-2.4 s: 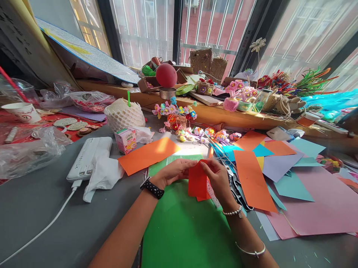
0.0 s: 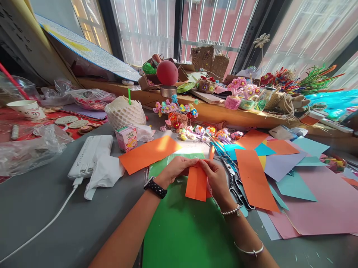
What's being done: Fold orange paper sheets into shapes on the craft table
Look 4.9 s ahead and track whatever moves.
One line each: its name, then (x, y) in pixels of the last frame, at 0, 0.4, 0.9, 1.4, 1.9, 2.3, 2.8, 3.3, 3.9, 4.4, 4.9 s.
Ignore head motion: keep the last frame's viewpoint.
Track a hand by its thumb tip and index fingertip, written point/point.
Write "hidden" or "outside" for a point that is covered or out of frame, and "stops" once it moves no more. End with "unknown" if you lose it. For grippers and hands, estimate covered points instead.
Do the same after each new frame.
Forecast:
small folded orange paper: (197, 182) (197, 182) (199, 182) (199, 181) (198, 182) (198, 183) (195, 172) (196, 173) (197, 176) (195, 183) (192, 181)
left hand: (200, 159)/(201, 167) (201, 160)/(200, 169) (201, 163)/(200, 168) (202, 164)/(198, 168) (202, 165)/(199, 169) (203, 164)/(199, 169) (196, 156)/(196, 160) (198, 156)/(198, 158) (201, 161)/(199, 164) (204, 167)/(202, 168) (204, 167)/(197, 171)
right hand: (202, 162)/(196, 162) (201, 162)/(197, 163) (202, 161)/(199, 163) (202, 161)/(198, 163) (202, 162)/(199, 164) (204, 160)/(200, 163) (204, 162)/(200, 155) (207, 164)/(200, 161) (202, 162)/(201, 159) (203, 161)/(201, 164) (204, 160)/(202, 167)

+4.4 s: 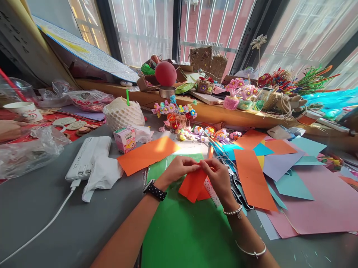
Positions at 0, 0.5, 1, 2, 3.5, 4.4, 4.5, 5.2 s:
small folded orange paper: (194, 183) (191, 182) (189, 185) (191, 149) (191, 152) (187, 152) stops
left hand: (202, 167)/(200, 169) (202, 168)/(196, 172) (203, 173)/(193, 176) (197, 157)/(196, 157) (200, 164)/(198, 166) (199, 162)/(197, 162) (199, 162)/(198, 161) (199, 163)/(195, 166)
right hand: (202, 162)/(200, 165) (203, 160)/(200, 167) (201, 163)/(203, 172) (203, 159)/(202, 163) (202, 161)/(200, 166) stops

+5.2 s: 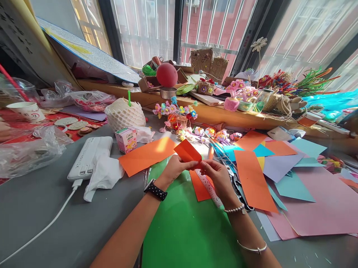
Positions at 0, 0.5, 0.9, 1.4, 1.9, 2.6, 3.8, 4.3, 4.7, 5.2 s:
small folded orange paper: (188, 153) (188, 153) (188, 153) (188, 155) (192, 159) (187, 154) (184, 152) (185, 152) (195, 165) (195, 171)
left hand: (200, 164)/(195, 167) (199, 163)/(194, 167) (200, 165)/(195, 167) (200, 165)/(197, 165) (202, 169)/(200, 166) (199, 163)/(196, 164) (196, 161)/(186, 167) (196, 162)/(194, 162) (202, 176)/(199, 175) (200, 164)/(197, 169)
right hand: (202, 163)/(198, 165) (202, 162)/(200, 166) (203, 162)/(201, 167) (201, 163)/(200, 165) (204, 160)/(204, 171) (194, 168)/(193, 173) (197, 166)/(193, 169) (205, 162)/(199, 162) (204, 162)/(202, 163) (203, 162)/(202, 159)

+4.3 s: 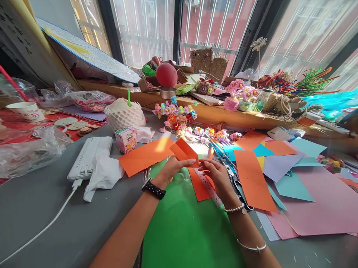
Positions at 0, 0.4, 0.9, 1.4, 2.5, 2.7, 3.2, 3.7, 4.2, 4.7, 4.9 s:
small folded orange paper: (185, 152) (195, 164) (195, 170) (196, 171) (196, 175) (196, 176) (196, 176) (195, 179) (194, 177) (192, 170) (192, 170)
left hand: (196, 162)/(194, 161) (202, 176)/(199, 175) (199, 164)/(197, 169) (198, 159)/(197, 168) (201, 167)/(198, 173) (202, 167)/(196, 175) (201, 168)/(198, 174) (201, 171)/(198, 176) (201, 169)/(199, 174) (198, 165)/(195, 170) (198, 164)/(195, 169)
right hand: (204, 162)/(199, 162) (203, 161)/(202, 162) (203, 162)/(202, 159) (205, 164)/(198, 157) (203, 161)/(200, 164) (203, 162)/(199, 165) (202, 163)/(200, 166) (202, 163)/(201, 168) (202, 162)/(203, 170) (201, 164)/(203, 172) (201, 164)/(205, 173)

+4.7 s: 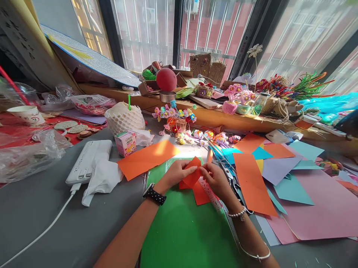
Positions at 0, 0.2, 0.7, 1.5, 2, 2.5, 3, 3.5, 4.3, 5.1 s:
small folded orange paper: (191, 173) (192, 174) (199, 166) (196, 155) (195, 155) (198, 156) (199, 158) (198, 159) (198, 157) (193, 158)
left hand: (198, 168)/(194, 174) (198, 167)/(194, 172) (197, 162)/(193, 155) (197, 163)/(195, 168) (192, 158)/(191, 158) (193, 159)/(192, 162) (192, 159)/(192, 161) (193, 161)/(192, 162) (198, 166)/(196, 166) (199, 167)/(198, 168)
right hand: (200, 167)/(202, 175) (200, 167)/(205, 177) (209, 163)/(211, 169) (200, 167)/(199, 172) (198, 170)/(197, 168) (199, 169)/(194, 165) (198, 171)/(193, 168) (196, 172)/(191, 170) (201, 166)/(200, 167) (201, 166)/(201, 165)

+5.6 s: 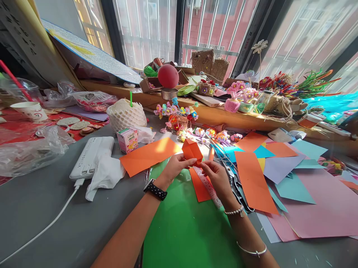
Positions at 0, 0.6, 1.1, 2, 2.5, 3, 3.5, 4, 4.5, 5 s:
small folded orange paper: (192, 152) (193, 153) (189, 155) (190, 156) (191, 158) (193, 159) (192, 159) (189, 154) (191, 174) (194, 173)
left hand: (197, 160)/(197, 159) (198, 161)/(197, 163) (198, 162)/(195, 163) (199, 163)/(197, 164) (201, 164)/(197, 167) (202, 166)/(199, 169) (202, 168)/(199, 168) (197, 160)/(197, 158) (194, 155)/(195, 152) (199, 161)/(197, 162)
right hand: (201, 164)/(198, 167) (201, 164)/(200, 167) (194, 169)/(196, 173) (198, 167)/(197, 171) (202, 164)/(200, 170) (203, 164)/(204, 169) (204, 163)/(203, 169) (199, 165)/(198, 168) (204, 162)/(203, 170) (201, 165)/(201, 163)

